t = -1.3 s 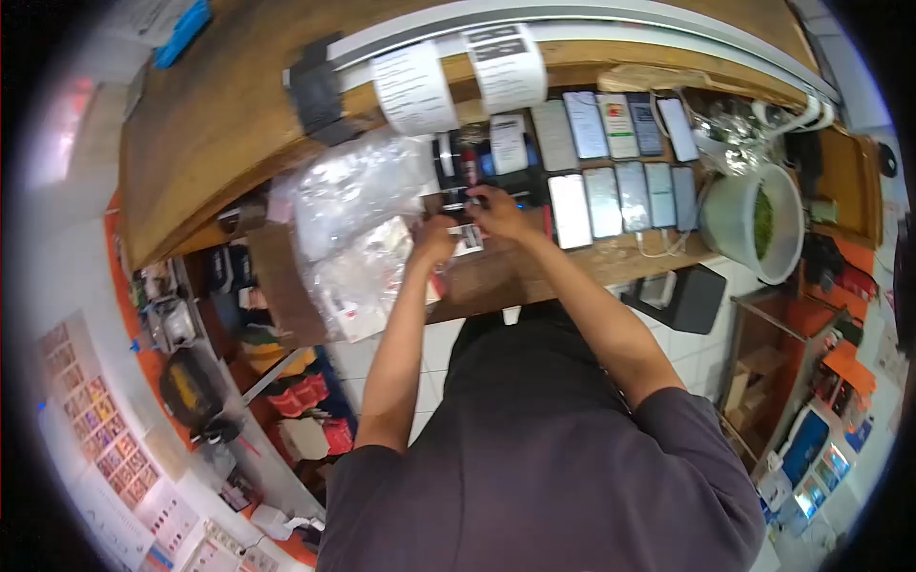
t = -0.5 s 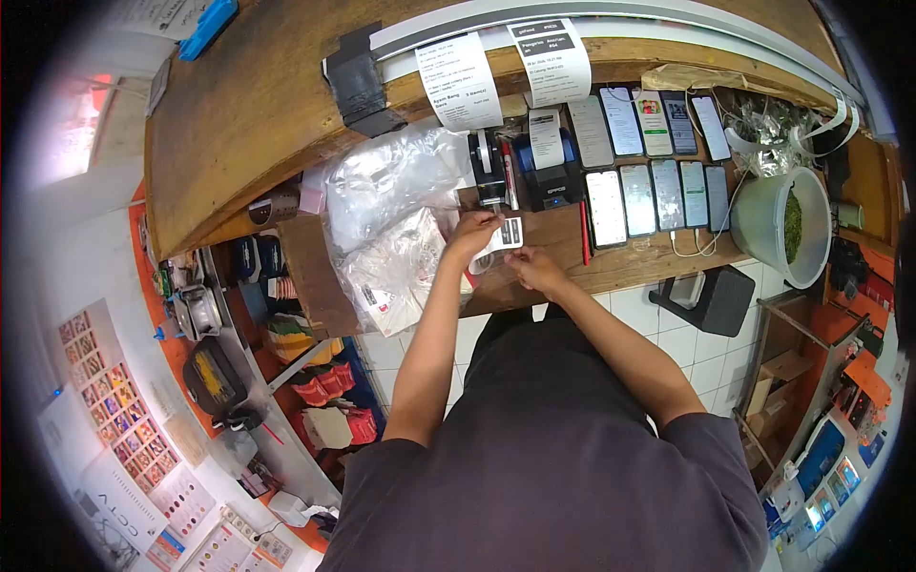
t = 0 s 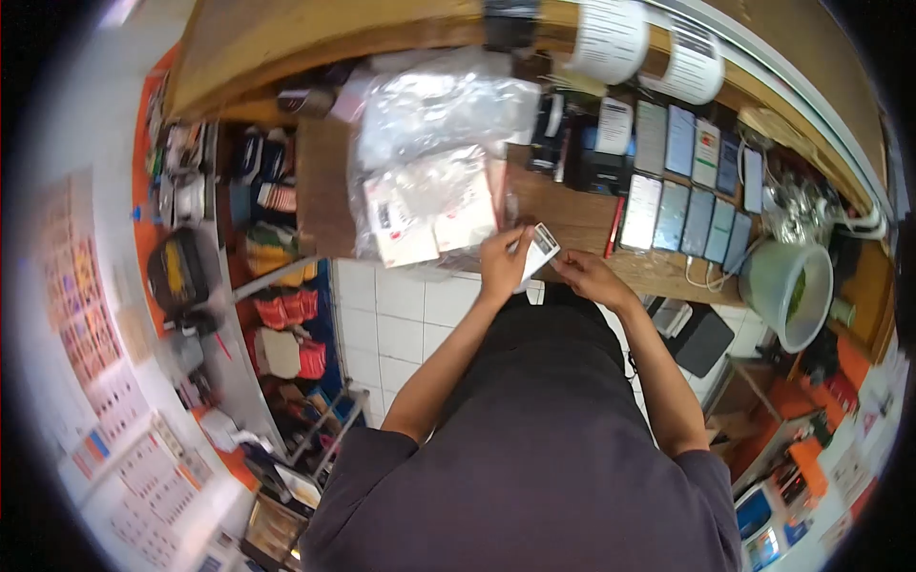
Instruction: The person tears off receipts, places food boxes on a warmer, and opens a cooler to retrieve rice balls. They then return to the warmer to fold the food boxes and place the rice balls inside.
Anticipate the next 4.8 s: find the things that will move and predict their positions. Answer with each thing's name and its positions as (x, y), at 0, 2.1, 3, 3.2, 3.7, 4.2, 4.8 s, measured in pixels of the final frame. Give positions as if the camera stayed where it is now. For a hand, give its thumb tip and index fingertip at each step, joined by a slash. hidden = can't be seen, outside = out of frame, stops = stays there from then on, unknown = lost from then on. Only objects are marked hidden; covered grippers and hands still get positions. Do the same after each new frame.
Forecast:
short order receipt: (614, 126) (614, 126) (614, 130) (609, 121) (596, 126) (559, 283) (608, 309)

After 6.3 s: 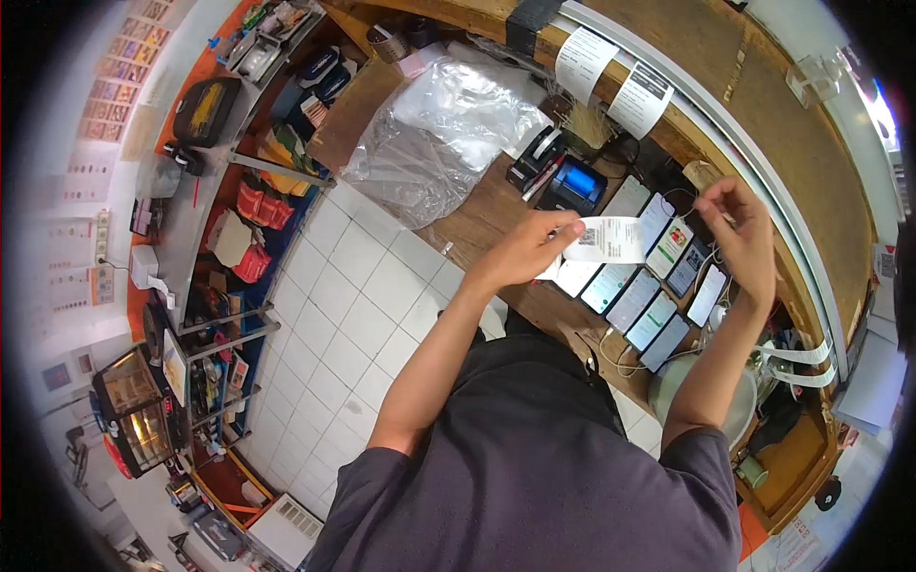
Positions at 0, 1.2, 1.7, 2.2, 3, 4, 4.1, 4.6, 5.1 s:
short order receipt: (590, 242) (495, 273) (336, 355) (247, 472) (194, 502) (143, 456) (136, 453) (118, 429) (117, 431)
left hand: (578, 228)/(578, 237) (497, 292)/(485, 258) (316, 374)/(311, 366) (254, 493)/(229, 491) (383, 476)/(389, 474) (244, 504)/(244, 502) (253, 492)/(254, 489) (247, 480)/(249, 478) (193, 481)/(192, 478)
right hand: (701, 211)/(703, 203) (704, 141)/(708, 122) (484, 123)/(488, 116) (248, 480)/(238, 474) (193, 504)/(180, 505) (148, 465)/(136, 461) (140, 461)/(127, 457) (119, 438)/(111, 434) (115, 442)/(114, 439)

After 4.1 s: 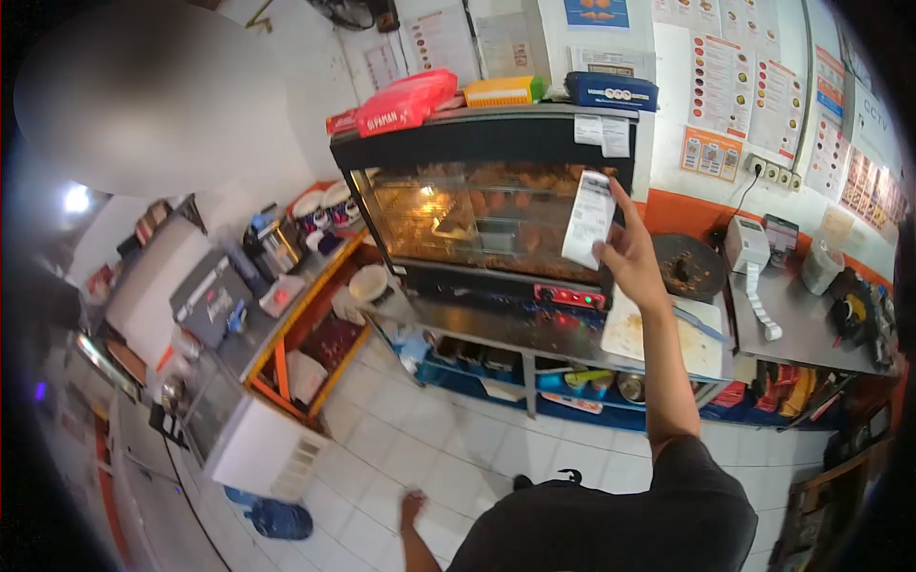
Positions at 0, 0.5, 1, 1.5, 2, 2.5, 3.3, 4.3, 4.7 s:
short order receipt: (588, 220) (536, 137) (535, 131) stops
left hand: (413, 492)/(420, 492) (411, 455)/(417, 459) (345, 305)/(348, 301) (369, 95)/(373, 92) (378, 105)/(380, 106) (377, 103)/(383, 95) (379, 101)/(384, 95) (381, 101)/(381, 101) (378, 87)/(381, 87)
right hand: (601, 248)/(612, 185) (536, 138)/(543, 112) (526, 118)/(532, 114) (513, 222)/(531, 222) (546, 312)/(552, 317) (533, 326)/(539, 331) (516, 382)/(527, 383) (522, 377)/(533, 380) (525, 387)/(526, 393)

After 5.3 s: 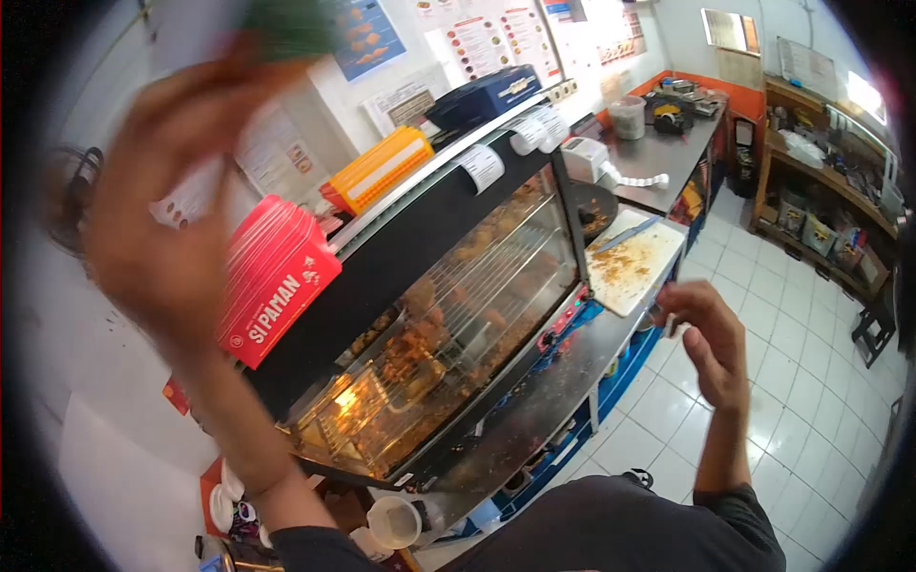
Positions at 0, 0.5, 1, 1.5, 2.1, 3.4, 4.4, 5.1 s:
red and green folding food box: (279, 43) (656, 321) (563, 422) (426, 538) (546, 410) (565, 404) (531, 379) (529, 387)
red and green folding food box: hidden hidden (577, 430) (472, 479) (451, 470) (451, 470) hidden (467, 482)
left hand: (244, 156)/(240, 110) (719, 373)/(696, 347) (558, 461)/(544, 447) outside (535, 465)/(509, 456) (551, 442)/(529, 436) (578, 403)/(577, 407) (523, 476)/(511, 480)
right hand: (696, 337)/(681, 288) (712, 360)/(705, 330) (605, 430)/(592, 402) (496, 468)/(500, 461) (550, 401)/(528, 391) (571, 365)/(552, 371) (591, 374)/(556, 351) (559, 401)/(558, 402)

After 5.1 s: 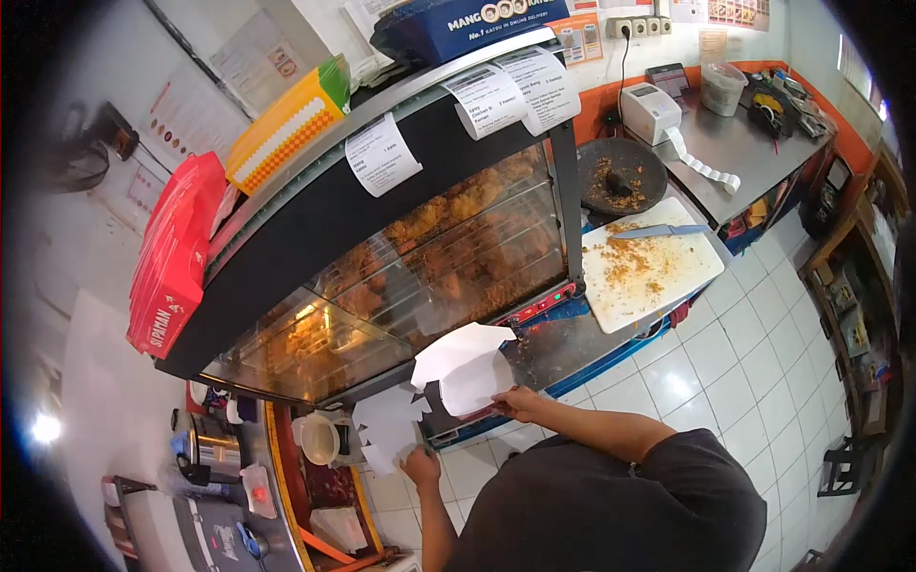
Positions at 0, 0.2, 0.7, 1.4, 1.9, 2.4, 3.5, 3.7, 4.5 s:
red and green folding food box: (389, 428) (392, 427) (411, 467) (409, 486) (432, 467) (419, 473) (382, 451) (375, 434) (360, 419)
left hand: (431, 450)/(420, 448) (429, 452)/(423, 454) (389, 484)/(371, 480) (398, 497)/(366, 484) (399, 506)/(392, 477) (385, 484)/(384, 473) (411, 503)/(412, 489) (399, 507)/(385, 492) (393, 529)/(381, 511)
right hand: (492, 396)/(493, 394) (486, 393)/(494, 389) (420, 443)/(415, 425) (450, 508)/(410, 481) (456, 413)/(452, 415) (446, 509)/(412, 480) (424, 445)/(434, 428) (410, 443)/(418, 429) (491, 375)/(496, 357)

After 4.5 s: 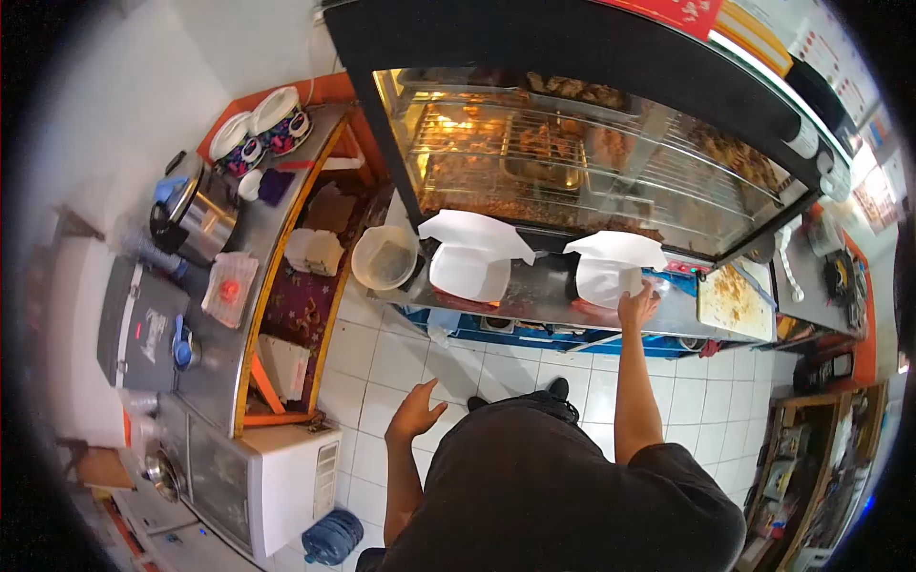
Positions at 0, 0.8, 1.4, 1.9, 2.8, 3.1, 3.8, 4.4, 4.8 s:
red and green folding food box: (613, 269) (570, 264) stops
red and green folding food box: (471, 257) (471, 257) (471, 257) (471, 257) (471, 257) (471, 257) (491, 255) (515, 256) (620, 244)
long order receipt: (836, 176) (836, 176) (834, 191) (830, 200) stops
left hand: (445, 406)/(434, 378) (490, 364)/(478, 339) (537, 393)/(527, 382) (550, 392)/(541, 382) (557, 392)/(551, 384) (550, 380)/(543, 372) (519, 282)/(493, 269) (496, 279)/(485, 264) (513, 282)/(507, 265)
right hand: (627, 294)/(642, 282) (812, 240)/(810, 234) (847, 228)/(848, 218) (839, 240)/(839, 229) (837, 245)/(837, 234) (837, 243)/(835, 233) (829, 251)/(829, 237) (828, 242)/(822, 238) (826, 242)/(818, 241)

